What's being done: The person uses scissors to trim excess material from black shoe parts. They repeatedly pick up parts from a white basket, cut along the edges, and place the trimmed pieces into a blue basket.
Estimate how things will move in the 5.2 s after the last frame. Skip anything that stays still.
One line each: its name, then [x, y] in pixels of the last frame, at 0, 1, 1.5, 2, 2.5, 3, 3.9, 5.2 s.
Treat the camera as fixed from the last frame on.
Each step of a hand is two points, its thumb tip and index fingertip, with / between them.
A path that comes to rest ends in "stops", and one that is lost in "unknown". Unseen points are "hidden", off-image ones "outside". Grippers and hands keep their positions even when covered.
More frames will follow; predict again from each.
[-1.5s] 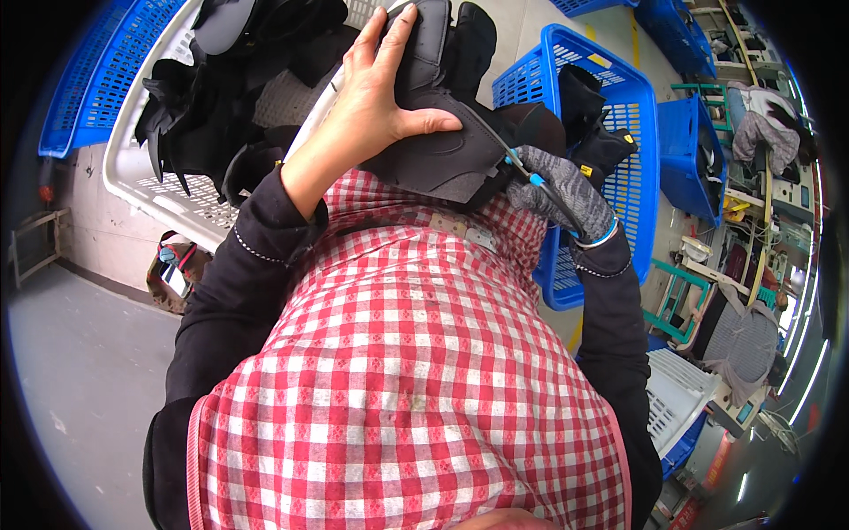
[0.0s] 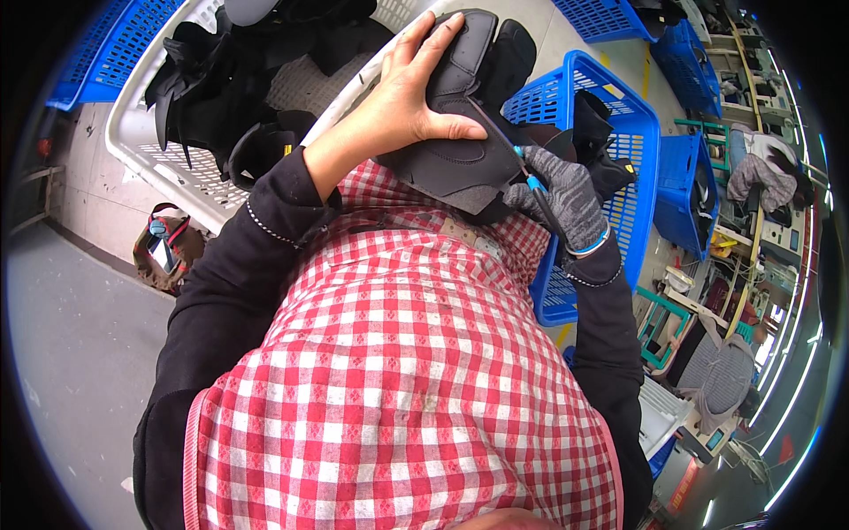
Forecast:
blue-handled scissors: [523, 166] [530, 175] [554, 139] [565, 196] [530, 207] [536, 202] [525, 198] [521, 217]
black shoe upper: [458, 117] [468, 120] [471, 122] [450, 81] [470, 108] [469, 110] [497, 119] [489, 133]
left hand: [474, 128]/[454, 16] [480, 152]/[471, 30] [398, 178]/[387, 159] [486, 24]/outside [492, 63]/[465, 20] [486, 69]/[460, 32] [461, 133]/[498, 78] [433, 123]/[477, 97]
right hand: [502, 194]/[513, 150] [517, 192]/[533, 169] [508, 162]/[527, 129] [524, 229]/[538, 173] [535, 211]/[509, 205] [539, 211]/[518, 193] [516, 220]/[505, 197] [516, 232]/[498, 220]

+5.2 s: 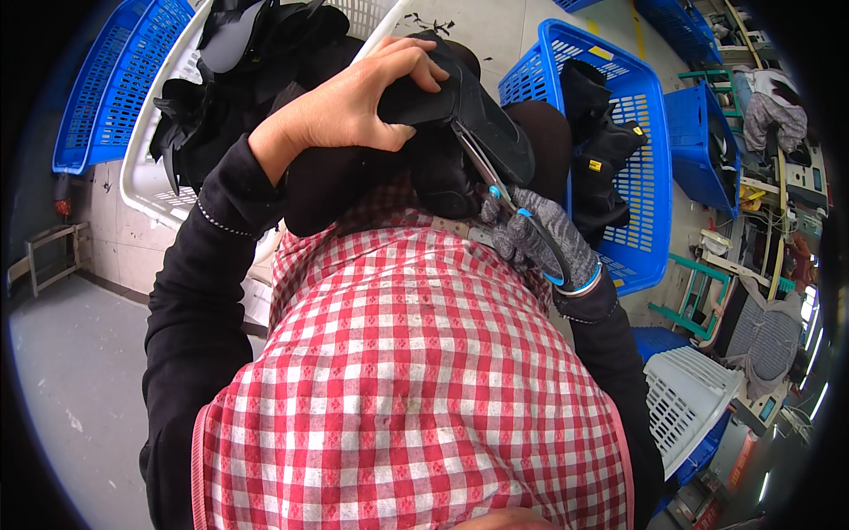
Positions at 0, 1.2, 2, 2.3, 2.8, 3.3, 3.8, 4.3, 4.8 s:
blue-handled scissors: [505, 199] [502, 219] [699, 99] [696, 173] [570, 178] [592, 178] [594, 185] [586, 183] [579, 183]
black shoe upper: [451, 122] [458, 121] [574, 68] [573, 67] [504, 103] [489, 117] [480, 129] [496, 132] [500, 129]
left hand: [395, 126]/[429, 90] [391, 124]/[423, 94] [474, 27]/outside [492, 111]/[510, 91] [508, 199]/[534, 178] [500, 213]/[513, 180] [528, 218]/[529, 163] [536, 219]/[534, 168] [532, 220]/[533, 173]
right hand: [501, 216]/[484, 207] [493, 247]/[482, 215] [634, 124]/[647, 67] [675, 155]/[650, 125] [522, 202]/[554, 169] [555, 196]/[573, 163] [593, 200]/[605, 173] [599, 206]/[595, 170] [589, 201]/[592, 176]

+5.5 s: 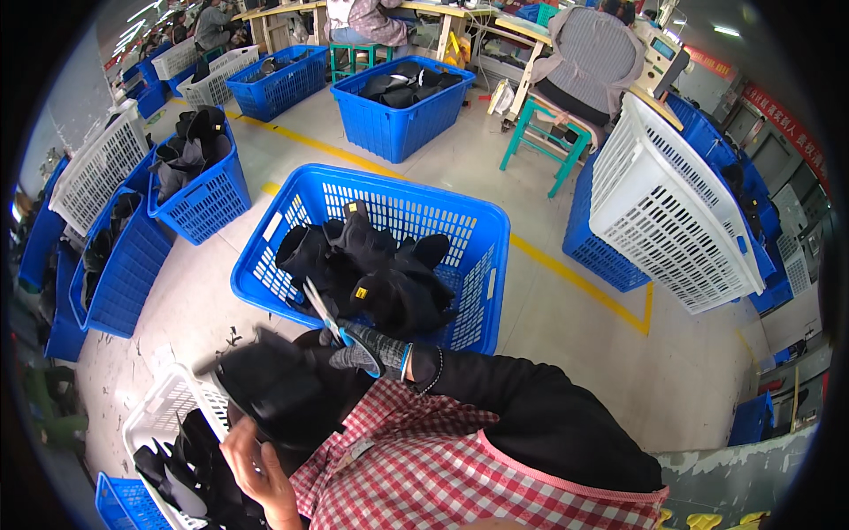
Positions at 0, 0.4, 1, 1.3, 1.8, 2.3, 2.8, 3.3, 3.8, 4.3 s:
blue-handled scissors: [338, 331] [368, 316] [352, 349] [317, 362] [289, 342] [279, 377] [307, 361] [316, 331] [328, 337] [328, 339]
black shoe upper: [279, 384] [273, 320] [275, 338] [244, 390] [292, 433] [299, 434] [321, 408] [313, 404] [320, 395] [318, 392]
left hand: [275, 438]/[251, 419] [247, 375]/[231, 356] [229, 390]/[229, 383] [186, 405]/[188, 400] [248, 387]/[245, 395] [264, 386]/[261, 386] [314, 412]/[295, 386] [317, 399]/[297, 378] [318, 391]/[300, 374] [319, 389]/[300, 373]
right hand: [326, 351]/[321, 324] [341, 360]/[350, 310] [332, 377]/[330, 362] [322, 347]/[309, 352] [286, 322]/[278, 339] [291, 407]/[281, 387] [309, 368]/[292, 349] [322, 355]/[312, 342] [348, 324]/[317, 326] [341, 321]/[317, 326]

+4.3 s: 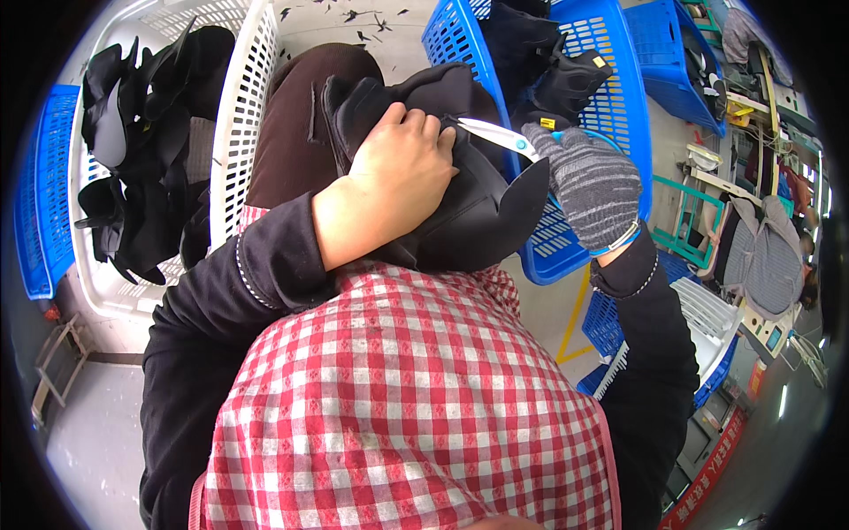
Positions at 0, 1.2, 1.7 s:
blue-handled scissors: [525, 147] [508, 141] [522, 132]
right hand: [563, 159]/[536, 125] [527, 153]/[521, 127] [534, 146]/[518, 129]

